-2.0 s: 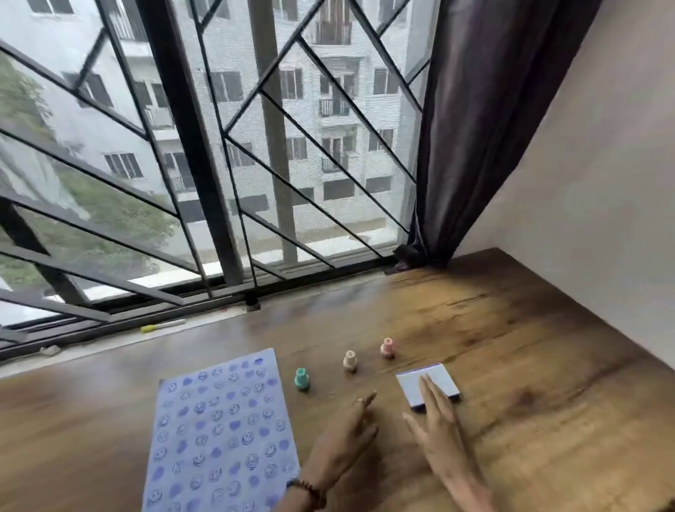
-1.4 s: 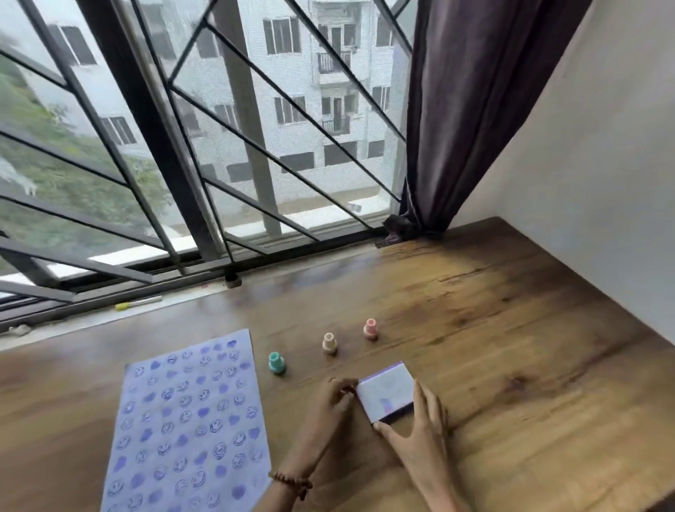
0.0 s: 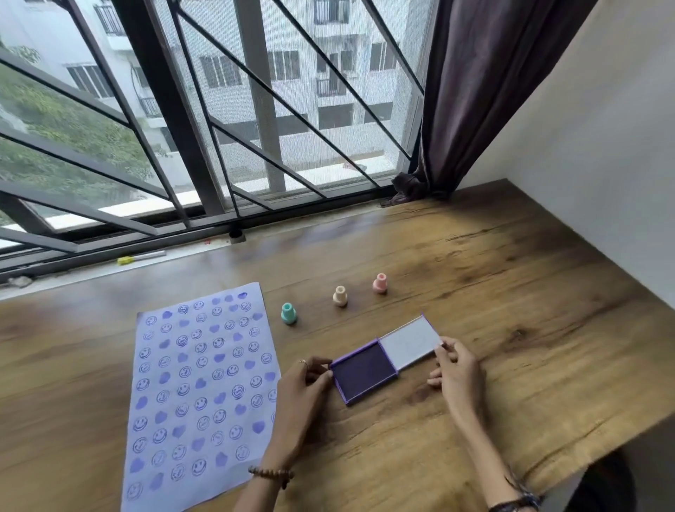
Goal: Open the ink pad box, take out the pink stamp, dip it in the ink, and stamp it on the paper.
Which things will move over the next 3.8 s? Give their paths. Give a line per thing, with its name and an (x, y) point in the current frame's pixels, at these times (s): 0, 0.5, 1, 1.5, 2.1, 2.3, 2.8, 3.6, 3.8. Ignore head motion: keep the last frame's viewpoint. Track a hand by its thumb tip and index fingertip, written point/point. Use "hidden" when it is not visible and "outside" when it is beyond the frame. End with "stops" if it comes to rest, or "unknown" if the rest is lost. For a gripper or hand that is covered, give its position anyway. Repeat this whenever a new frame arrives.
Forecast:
pink stamp: (380, 283) (380, 283) (377, 329) (375, 361) (353, 371) (348, 374) (345, 377) (274, 444) (277, 444)
pink stamp cap with yellow smiley: hidden hidden (362, 326) (315, 366) (320, 369) stops
left hand: (331, 374)/(338, 364) (361, 308)/(365, 304) (365, 323)/(370, 319) (321, 374)/(323, 348) (352, 401)/(336, 354) (350, 399)/(335, 354) (349, 400)/(337, 353) (235, 475)/(226, 401) (235, 475)/(235, 403)
right hand: (440, 347)/(437, 342) (382, 284)/(385, 270) (374, 326)/(368, 318) (384, 360)/(376, 355) (350, 370)/(344, 370) (343, 377)/(340, 374) (345, 371)/(337, 365) (253, 449)/(248, 449) (253, 446)/(255, 445)

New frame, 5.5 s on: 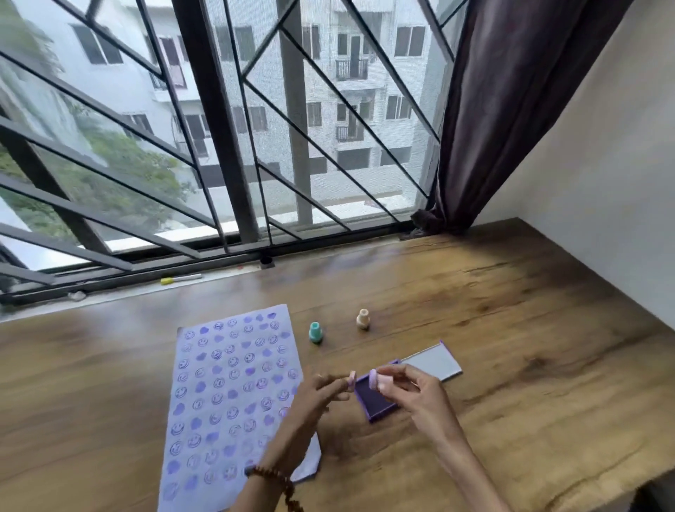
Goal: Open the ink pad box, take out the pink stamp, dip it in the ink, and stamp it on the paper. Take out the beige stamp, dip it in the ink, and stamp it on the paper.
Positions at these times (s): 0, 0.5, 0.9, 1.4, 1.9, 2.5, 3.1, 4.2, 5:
pink stamp: (381, 381) (355, 372) (356, 353) (399, 313) (416, 307) (409, 311) stops
beige stamp: (363, 318) (363, 318) (363, 318) (363, 318) (363, 318) (365, 319) (373, 344) (396, 372) (369, 401)
pink stamp cap with yellow smiley: (352, 378) (343, 373) (346, 358) hidden hidden hidden hidden hidden hidden
beige stamp cap with orange heart: hidden hidden hidden hidden hidden hidden (362, 345) (334, 386) (336, 387)
left hand: (356, 379)/(360, 383) (342, 376)/(351, 374) (351, 367)/(351, 362) (394, 334)/(400, 317) (388, 334)/(394, 328) (354, 331)/(362, 322) (363, 342)/(365, 335) (341, 389)/(346, 375) (370, 413)/(356, 370)
right hand: (376, 385)/(374, 376) (352, 378)/(351, 368) (356, 352)/(348, 352) (395, 309)/(399, 315) (412, 308)/(418, 307) (361, 328)/(363, 312) (367, 355)/(367, 338) (403, 372)/(396, 366) (368, 423)/(364, 411)

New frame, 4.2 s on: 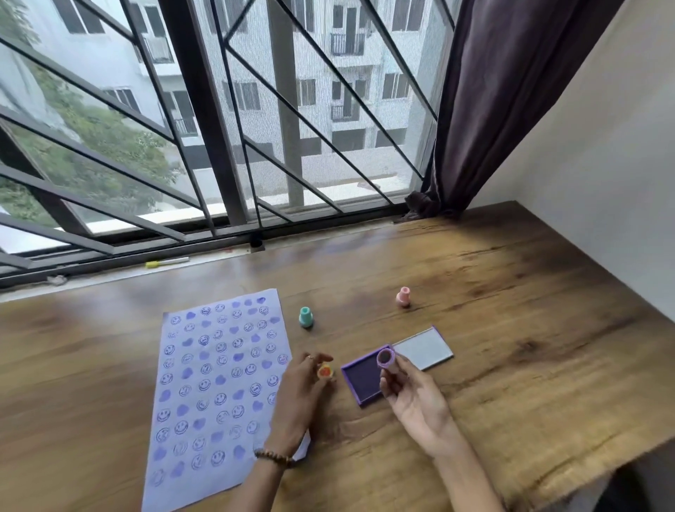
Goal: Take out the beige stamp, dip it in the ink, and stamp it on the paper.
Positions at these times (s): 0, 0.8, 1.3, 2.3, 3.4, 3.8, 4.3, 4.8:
beige stamp: (387, 359) (360, 387) (361, 382) (295, 433) (359, 364) (333, 349) (334, 338) (362, 312)
beige stamp cap with orange heart: (325, 372) (327, 373) (328, 373) (328, 373) (323, 369) (321, 351) (324, 342) hidden
left hand: (332, 375)/(337, 361) (361, 398)/(347, 356) (348, 401)/(328, 349) (277, 460)/(280, 409) (325, 369)/(327, 363) (316, 352)/(324, 350) (324, 344)/(333, 340) (351, 328)/(358, 311)
right hand: (394, 358)/(388, 352) (358, 409)/(355, 397) (361, 378)/(357, 381) (296, 428)/(295, 422) (352, 368)/(353, 358) (331, 359)/(328, 348) (327, 339)/(327, 332) (355, 319)/(356, 311)

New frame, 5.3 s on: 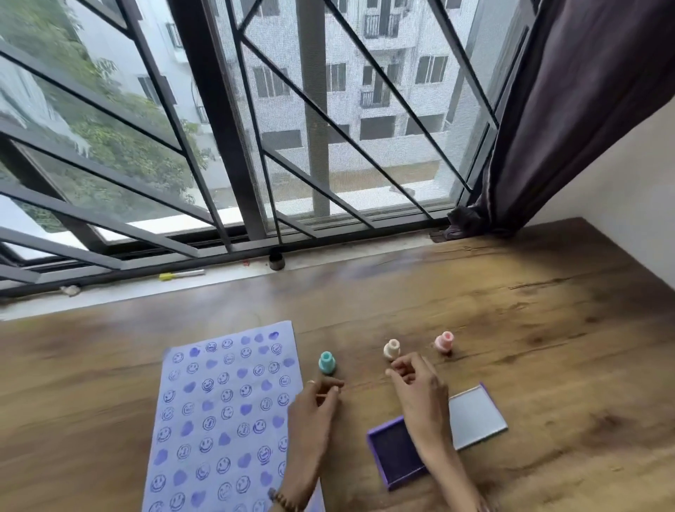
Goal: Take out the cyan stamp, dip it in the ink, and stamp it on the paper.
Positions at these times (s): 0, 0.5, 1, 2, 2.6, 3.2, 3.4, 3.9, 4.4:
cyan stamp: (327, 362) (335, 368) (386, 407) (417, 456) (411, 456) outside outside outside outside
cyan stamp cap with yellow sticker: hidden hidden (361, 402) hidden hidden (351, 426) stops
left hand: (336, 389)/(346, 388) (321, 373)/(329, 366) (365, 420)/(364, 403) (403, 479)/(380, 413) (401, 477)/(382, 413) (251, 489)/(265, 457) outside/(178, 493) outside/(167, 511) outside/(168, 510)
right hand: (388, 373)/(391, 371) (328, 374)/(335, 362) (394, 393)/(375, 419) (410, 476)/(408, 459) (417, 445)/(408, 440) outside outside outside outside

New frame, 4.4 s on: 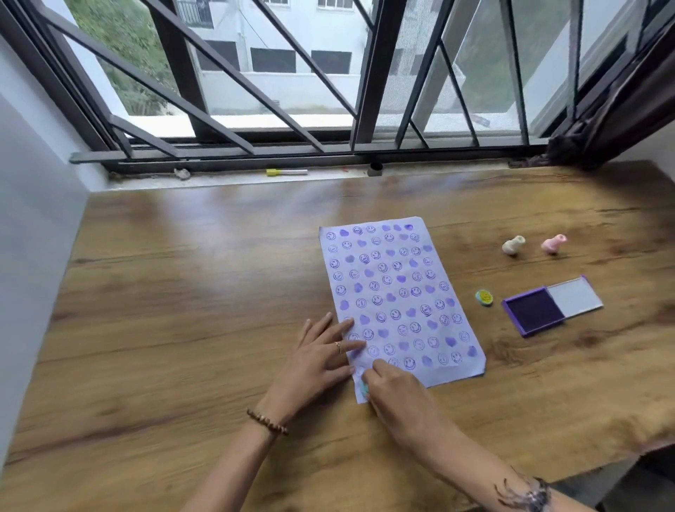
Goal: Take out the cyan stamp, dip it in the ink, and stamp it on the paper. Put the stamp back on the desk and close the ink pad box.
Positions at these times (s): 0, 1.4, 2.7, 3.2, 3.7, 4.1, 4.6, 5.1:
white ink pad lid: (574, 297) (574, 297) (574, 297) (574, 297) (569, 297) (571, 299) (603, 275) (579, 283)
cyan stamp: (365, 389) (537, 287) (498, 257) (475, 251) stops
cyan stamp cap with yellow sticker: (484, 298) (502, 284) hidden hidden hidden hidden hidden hidden
left hand: (356, 364)/(366, 337) (511, 286)/(515, 278) (500, 265)/(494, 254) (472, 262)/(460, 249) (580, 314)/(551, 267) (580, 312)/(564, 283) (595, 303)/(574, 262) (543, 329)/(523, 278)
right hand: (380, 383)/(364, 380) (535, 294)/(531, 282) (496, 266)/(495, 254) (492, 255)/(492, 243) (593, 313)/(601, 305) (599, 310)/(605, 301) (661, 274)/(594, 276) (613, 296)/(578, 281)

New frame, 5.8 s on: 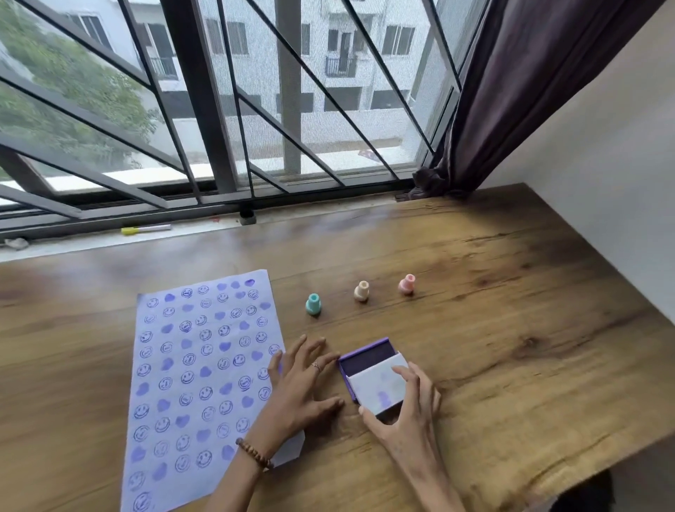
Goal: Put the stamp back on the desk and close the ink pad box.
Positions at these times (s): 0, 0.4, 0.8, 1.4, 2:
white ink pad lid: (382, 384) (377, 384) (375, 384) (369, 369) (383, 361)
left hand: (345, 394)/(340, 349) (344, 394)/(340, 348) (344, 394)/(339, 348) (347, 393)/(340, 348) (347, 417)/(362, 388)
right hand: (359, 416)/(388, 373) (354, 412)/(386, 368) (351, 415)/(385, 366) (349, 398)/(381, 353) (383, 385)/(389, 374)

